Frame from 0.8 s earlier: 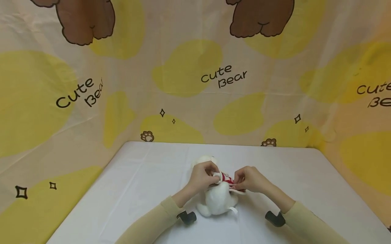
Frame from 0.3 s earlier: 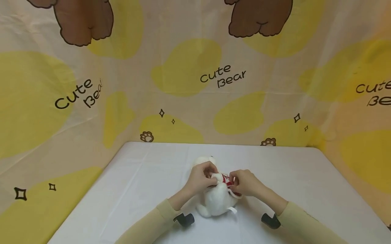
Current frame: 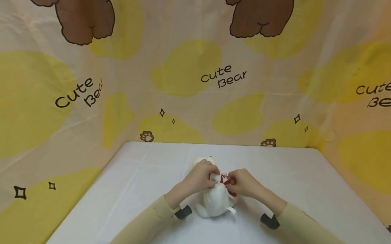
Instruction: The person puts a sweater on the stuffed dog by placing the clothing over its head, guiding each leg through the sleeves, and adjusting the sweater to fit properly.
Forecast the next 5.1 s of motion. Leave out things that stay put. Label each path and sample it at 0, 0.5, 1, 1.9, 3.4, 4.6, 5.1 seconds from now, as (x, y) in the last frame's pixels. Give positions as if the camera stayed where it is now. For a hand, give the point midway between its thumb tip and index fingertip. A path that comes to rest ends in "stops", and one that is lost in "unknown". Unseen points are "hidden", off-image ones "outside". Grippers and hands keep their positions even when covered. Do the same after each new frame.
white stuffed dog: (216, 193) (216, 193) (216, 191) (215, 189) (224, 175) (224, 173) (223, 168)
red and white striped sweater: (225, 181) (226, 181) (223, 183) (221, 185) (236, 182) (230, 177) (225, 174)
left hand: (215, 180) (216, 179) (214, 174) (206, 176) (214, 174) (212, 152) (209, 143)
right hand: (227, 187) (227, 190) (226, 189) (224, 182) (234, 180) (232, 163) (236, 168)

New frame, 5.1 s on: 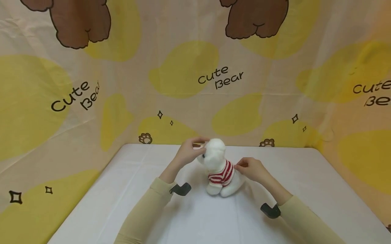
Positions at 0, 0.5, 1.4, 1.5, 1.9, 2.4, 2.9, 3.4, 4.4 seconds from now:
left hand: (207, 144) (215, 150) (215, 151) (215, 151) (215, 152) (215, 152) (213, 149) (205, 147) unknown
right hand: (233, 169) (235, 169) (238, 184) (240, 187) (243, 173) (233, 167) (236, 164) (220, 165) unknown

